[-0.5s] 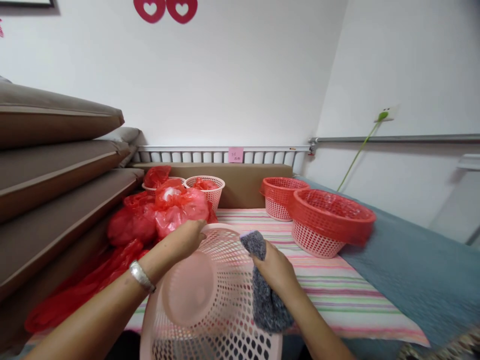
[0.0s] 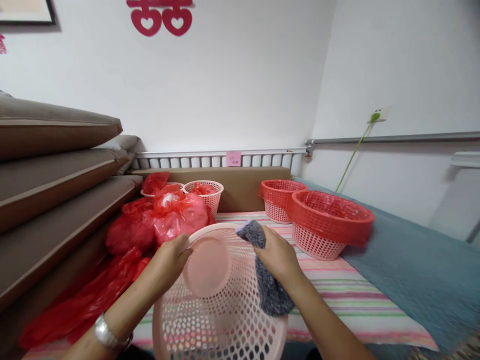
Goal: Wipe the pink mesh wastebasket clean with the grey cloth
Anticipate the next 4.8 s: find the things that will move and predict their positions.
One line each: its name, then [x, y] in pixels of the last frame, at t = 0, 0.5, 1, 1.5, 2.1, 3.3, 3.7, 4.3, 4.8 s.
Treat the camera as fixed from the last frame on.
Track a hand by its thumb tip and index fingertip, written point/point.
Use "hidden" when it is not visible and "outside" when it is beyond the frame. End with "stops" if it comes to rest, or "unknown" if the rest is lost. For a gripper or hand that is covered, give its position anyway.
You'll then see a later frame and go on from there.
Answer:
pink mesh wastebasket: [219, 295] [213, 295] [209, 293] [213, 299] [206, 295] [203, 302] [200, 303] [209, 295] [205, 287]
grey cloth: [269, 278] [249, 260] [262, 288] [254, 268] [251, 272] [251, 279] [255, 293] [243, 270] [250, 288]
left hand: [191, 247]/[190, 253] [207, 233]/[209, 234] [197, 233]/[197, 236] [202, 243]/[204, 242] [196, 233]/[197, 235] [196, 240]/[198, 238] [189, 244]/[191, 243] unknown
right hand: [255, 243]/[254, 232] [238, 235]/[238, 226] [256, 255]/[259, 248] [243, 243]/[239, 232] [244, 245]/[247, 237] [244, 251]/[248, 243] [250, 261]/[252, 254] [236, 250]/[231, 238] [249, 264]/[249, 253]

